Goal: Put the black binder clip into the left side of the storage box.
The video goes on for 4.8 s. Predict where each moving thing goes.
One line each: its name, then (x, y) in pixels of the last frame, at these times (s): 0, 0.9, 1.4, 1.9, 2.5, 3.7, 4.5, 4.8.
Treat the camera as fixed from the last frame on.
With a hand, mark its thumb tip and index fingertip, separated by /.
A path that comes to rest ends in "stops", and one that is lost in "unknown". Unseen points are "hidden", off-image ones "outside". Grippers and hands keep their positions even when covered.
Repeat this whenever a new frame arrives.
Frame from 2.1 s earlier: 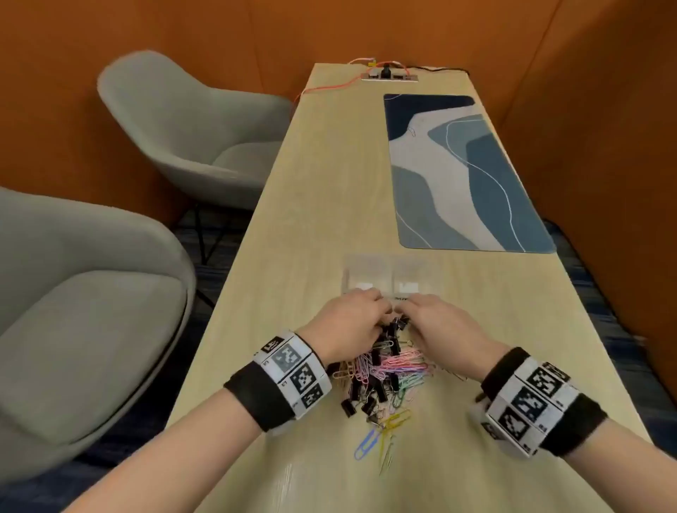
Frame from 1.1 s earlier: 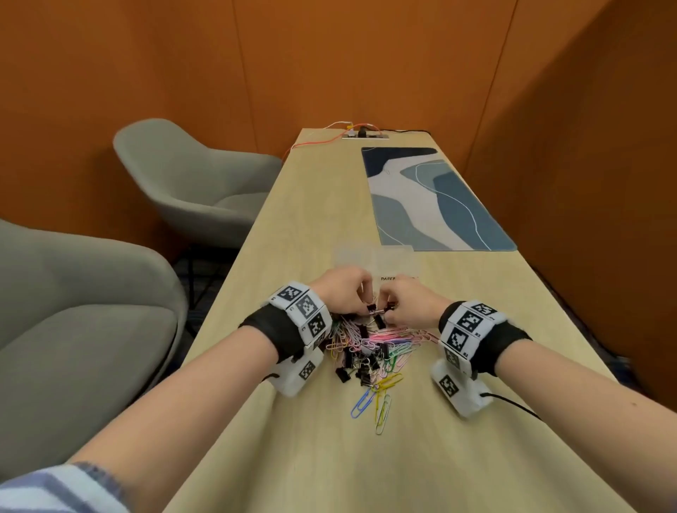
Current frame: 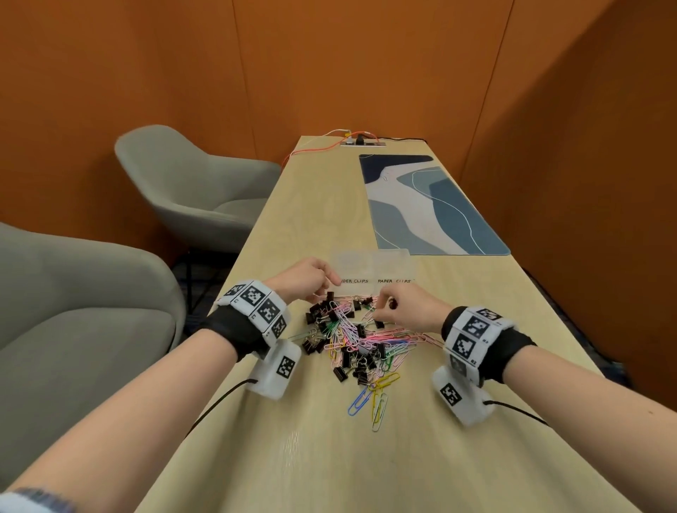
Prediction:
bunch of black binder clips: (391, 305) (396, 311) (390, 287) (359, 256) (357, 268) stops
bunch of black binder clips: hidden hidden hidden hidden hidden (392, 299) (380, 307) (375, 309)
left hand: (315, 279)/(337, 287) (335, 299)/(318, 285) (314, 271)/(307, 282) (342, 244)/(335, 253) (335, 256)/(334, 261) (325, 284)/(333, 287) (322, 323)/(318, 311) (322, 318)/(315, 310)
right hand: (372, 312)/(380, 310) (384, 301)/(386, 309) (382, 281)/(379, 283) (356, 252)/(350, 253) (366, 287)/(355, 287) (380, 287)/(379, 295) (369, 330)/(371, 323) (377, 312)/(384, 314)

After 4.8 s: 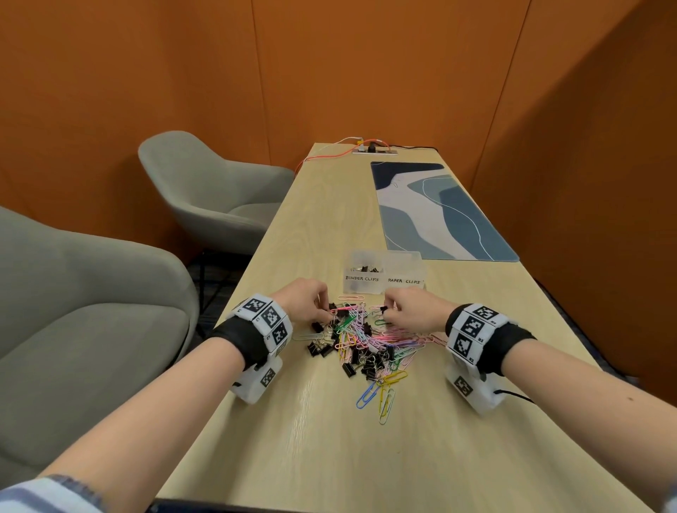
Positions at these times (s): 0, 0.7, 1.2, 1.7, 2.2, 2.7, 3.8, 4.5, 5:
bunch of black binder clips: (384, 309) (384, 308) (395, 309) hidden hidden hidden (387, 246) (371, 257) hidden
bunch of black binder clips: (331, 308) hidden hidden hidden (337, 304) hidden (358, 259) hidden hidden
left hand: (332, 316)/(326, 308) (322, 291)/(319, 302) (341, 308)/(330, 302) (338, 314)/(334, 306) (332, 303)/(325, 308) (345, 300)/(324, 307) (360, 253)/(360, 261) (340, 249)/(344, 257) (343, 302)/(356, 297)
right hand: (386, 312)/(393, 313) (370, 301)/(375, 308) (372, 299)/(376, 313) (363, 329)/(372, 330) (379, 324)/(381, 315) (371, 324)/(379, 316) (383, 246)/(382, 248) (356, 255)/(359, 257) (373, 295)/(362, 298)

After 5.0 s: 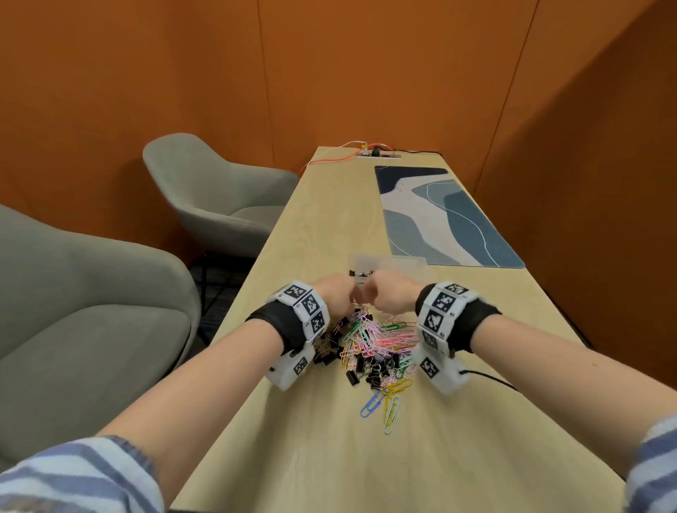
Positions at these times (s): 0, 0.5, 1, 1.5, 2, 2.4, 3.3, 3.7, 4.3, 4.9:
bunch of black binder clips: hidden hidden hidden hidden hidden hidden (363, 330) (383, 312) (392, 307) hidden
bunch of black binder clips: hidden hidden hidden hidden hidden hidden (330, 324) (326, 323) (328, 320) (333, 309)
left hand: (348, 307)/(360, 302) (355, 317)/(358, 309) (351, 321)/(353, 313) (356, 326)/(367, 317) (344, 296)/(349, 295) (319, 297)/(325, 310) (343, 333)/(323, 324) (331, 316)/(323, 315) (339, 310)/(334, 316) (342, 296)/(334, 303)
right hand: (378, 300)/(367, 303) (374, 320)/(364, 317) (383, 323)/(370, 316) (393, 305)/(374, 307) (362, 310)/(369, 322) (391, 317)/(372, 317) (366, 334)/(360, 327) (383, 300)/(388, 312) (376, 299)/(379, 305) (344, 314)/(351, 317)

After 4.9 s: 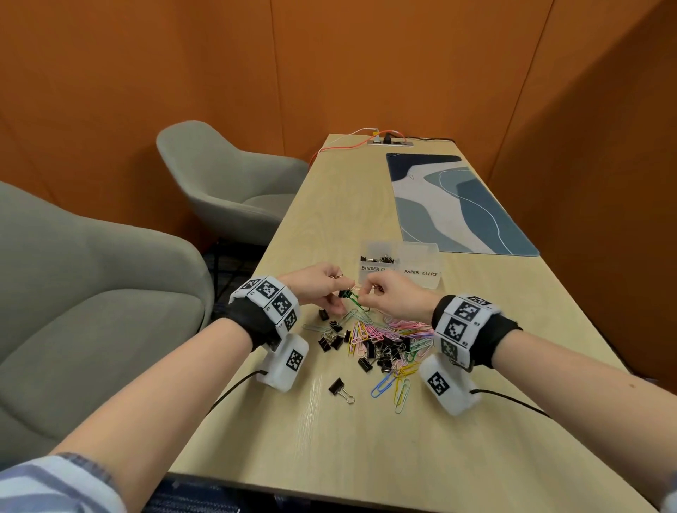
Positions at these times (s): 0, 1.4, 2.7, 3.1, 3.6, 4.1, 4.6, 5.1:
bunch of black binder clips: (345, 293) (310, 292) hidden hidden hidden hidden hidden hidden
bunch of black binder clips: hidden (327, 346) (327, 346) (327, 346) (327, 346) (330, 341) (334, 328) (348, 288)
black binder clip: hidden hidden (350, 339) (350, 339) (352, 342) (352, 339) (352, 338) (392, 251)
left hand: (354, 281)/(346, 287) (317, 283)/(327, 293) (375, 244)/(361, 249) (392, 239)/(378, 248) (335, 342)/(333, 321) (342, 349)/(342, 331) (329, 335)/(336, 327) (345, 292)/(352, 289)
right hand: (356, 298)/(363, 301) (341, 303)/(357, 307) (406, 243)/(388, 242) (398, 281)/(386, 283) (361, 343)/(349, 334) (392, 300)/(382, 293) (348, 344)/(350, 333) (402, 255)/(394, 253)

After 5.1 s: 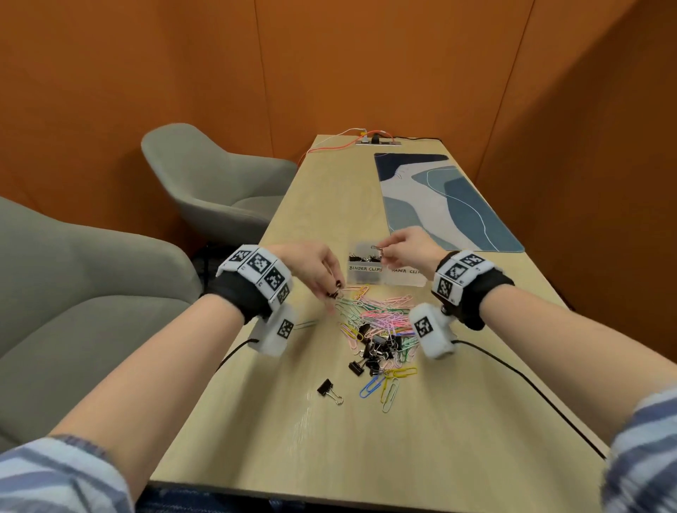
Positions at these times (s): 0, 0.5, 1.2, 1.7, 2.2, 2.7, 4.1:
bunch of black binder clips: hidden hidden (394, 339) (408, 325) (398, 336) (387, 338) (384, 249)
left hand: (332, 292)/(339, 290) (363, 245)/(367, 241) (343, 336)/(351, 327) (359, 351)/(372, 333) (362, 348)/(368, 323) (361, 343)/(364, 330) (356, 232)/(356, 240)
right hand: (388, 255)/(381, 253) (388, 286)/(376, 289) (399, 340)/(385, 335) (400, 313)/(390, 318) (395, 355)/(373, 335) (393, 340)/(377, 336) (376, 252)/(372, 249)

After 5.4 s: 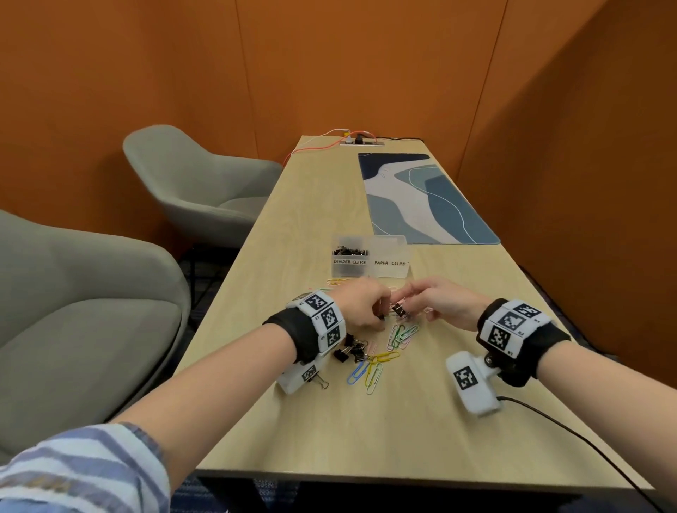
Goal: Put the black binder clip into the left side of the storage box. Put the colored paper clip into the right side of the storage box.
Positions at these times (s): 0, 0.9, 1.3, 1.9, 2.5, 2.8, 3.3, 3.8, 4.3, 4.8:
bunch of black binder clips: (399, 310) (370, 330) (357, 339) (362, 332) (359, 324) (373, 290) (364, 240) (364, 245) hidden hidden
left hand: (383, 326)/(384, 314) (346, 341)/(351, 325) (348, 354)/(357, 329) (362, 341)/(347, 326) (348, 326)/(349, 314) (345, 291)/(343, 282) (344, 232)/(341, 241) (335, 220)/(340, 223) (319, 384)/(325, 359) (345, 296)/(345, 293)
right hand: (407, 308)/(393, 305) (355, 365)/(355, 332) (359, 349)/(361, 333) (363, 339)/(372, 325) (365, 327)/(371, 323) (374, 294)/(382, 291) (361, 239)/(367, 237) (353, 232)/(352, 237) (377, 259)/(359, 264) (425, 288)/(407, 291)

